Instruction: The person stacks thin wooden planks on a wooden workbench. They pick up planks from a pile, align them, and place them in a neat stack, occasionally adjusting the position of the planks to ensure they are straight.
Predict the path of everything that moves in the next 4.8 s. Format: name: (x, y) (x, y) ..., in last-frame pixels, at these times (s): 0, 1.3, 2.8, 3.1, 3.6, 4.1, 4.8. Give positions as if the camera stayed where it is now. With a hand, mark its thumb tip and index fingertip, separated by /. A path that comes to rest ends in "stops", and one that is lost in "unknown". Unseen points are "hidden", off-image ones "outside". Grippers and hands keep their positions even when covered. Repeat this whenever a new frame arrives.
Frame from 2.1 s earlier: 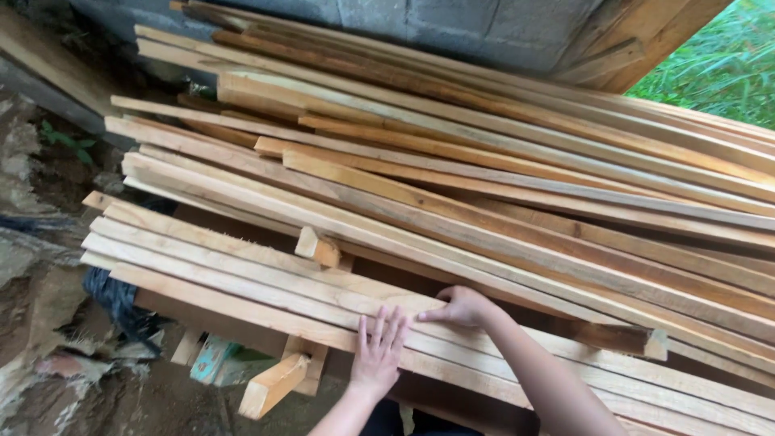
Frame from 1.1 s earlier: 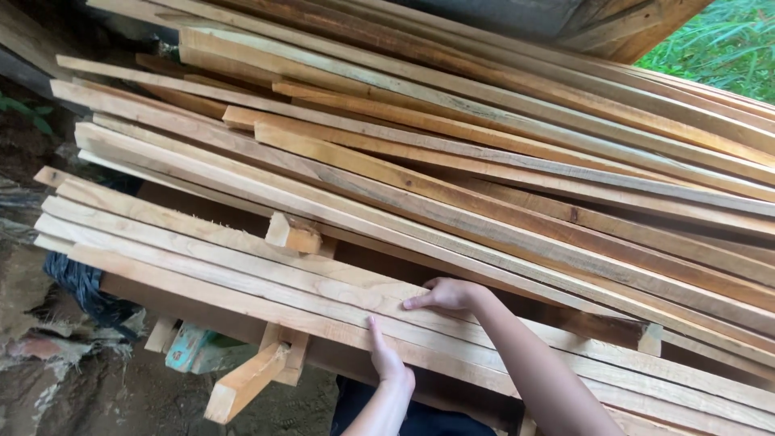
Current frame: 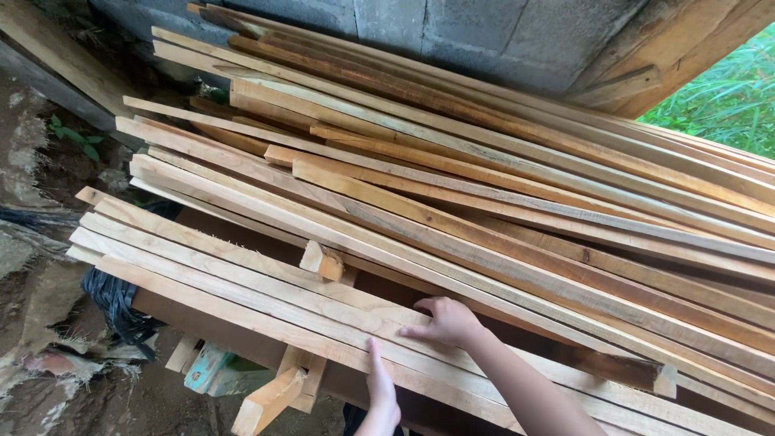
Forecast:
stack of pale wooden planks: (414, 351) (354, 334) (382, 333) stops
left hand: (366, 340)/(369, 351) (209, 318)/(238, 306) (267, 295)/(215, 305) (264, 297)/(214, 307) (263, 297)/(214, 307) (264, 295)/(211, 306) (268, 292)/(246, 273)
right hand: (401, 338)/(421, 310) (241, 275)/(288, 277) (274, 306)/(301, 259) (272, 307)/(298, 259) (271, 304)/(296, 258) stops

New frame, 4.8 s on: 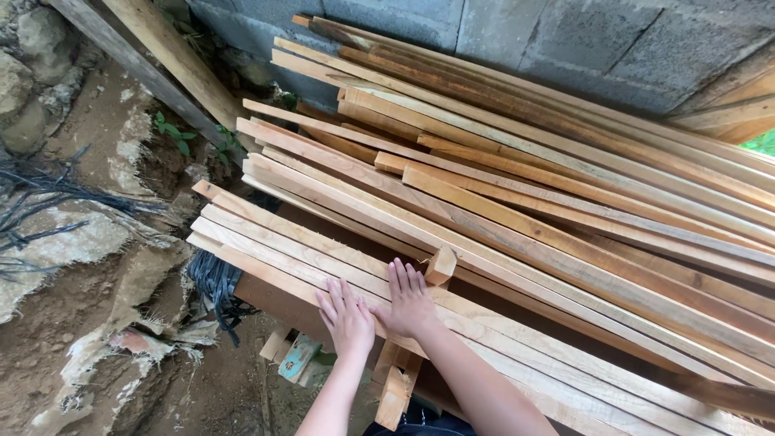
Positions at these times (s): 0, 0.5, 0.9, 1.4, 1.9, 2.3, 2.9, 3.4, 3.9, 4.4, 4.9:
stack of pale wooden planks: (478, 348) (477, 348) (474, 348) (473, 344) (473, 346) (472, 347) (472, 346) (472, 345) (449, 353) (449, 353) (492, 367)
left hand: (361, 298)/(340, 278) (357, 298)/(337, 279) (355, 299)/(335, 280) (355, 301)/(336, 281) (355, 301)/(335, 281) (355, 301)/(335, 281) (355, 300)/(334, 280) (355, 299)/(333, 280) (335, 316)/(312, 335) (332, 315)/(307, 330) (472, 323)/(472, 307)
right hand: (370, 307)/(393, 264) (369, 306)/(391, 264) (367, 308)/(390, 265) (366, 309)/(389, 266) (366, 308)/(389, 266) (365, 308)/(389, 266) (366, 307)/(388, 266) (365, 306)/(388, 265) (351, 283)/(382, 280) (352, 280)/(376, 275) (459, 358)/(455, 338)

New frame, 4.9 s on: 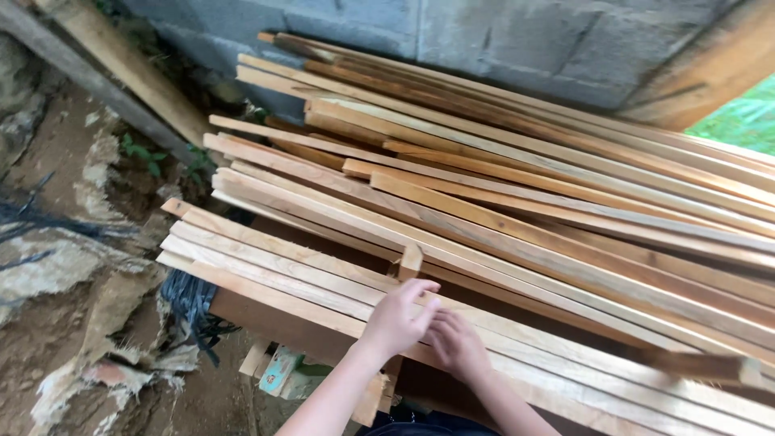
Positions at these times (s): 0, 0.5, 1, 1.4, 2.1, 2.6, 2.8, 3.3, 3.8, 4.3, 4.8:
stack of pale wooden planks: (458, 343) (499, 355) (523, 373) (506, 373) (499, 366) (502, 364) (505, 364) (503, 365) stops
left hand: (434, 301)/(435, 288) (504, 363)/(495, 318) (489, 405)/(513, 339) (501, 412)/(532, 353) stops
right hand: (429, 339)/(424, 321) (517, 358)/(520, 349) outside outside outside/(578, 434) outside/(537, 423) (526, 424)/(515, 414) (522, 422)/(510, 416) (526, 424)/(515, 412) (534, 430)/(523, 419) (531, 429)/(522, 420)

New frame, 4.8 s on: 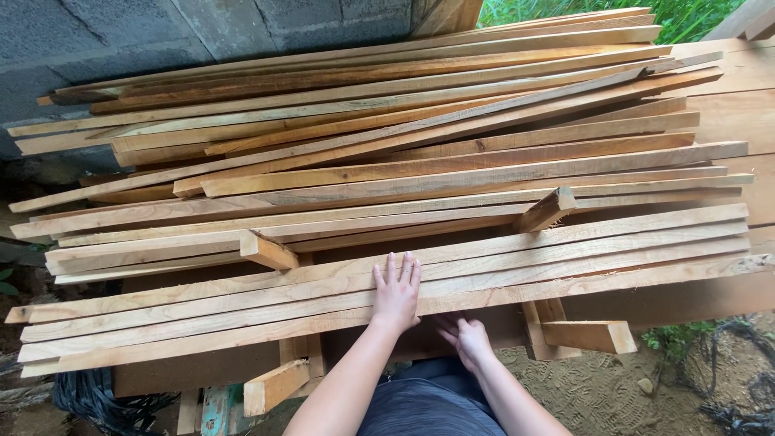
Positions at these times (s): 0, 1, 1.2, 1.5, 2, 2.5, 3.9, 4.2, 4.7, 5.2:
left hand: (415, 321)/(416, 260) (422, 321)/(416, 259) (423, 321)/(414, 262) (430, 313)/(405, 255) (417, 279)/(388, 264) (416, 283)/(383, 262) (412, 287)/(380, 260) (415, 287)/(382, 261) (411, 277)/(380, 257) (407, 271)/(381, 262)
right hand: (458, 317)/(450, 315) (443, 294)/(439, 306) (430, 244)/(433, 235) (396, 241)/(413, 251) (393, 258)/(407, 267) (394, 259)/(413, 270) (383, 266)/(393, 276) (394, 261)/(413, 273) stops

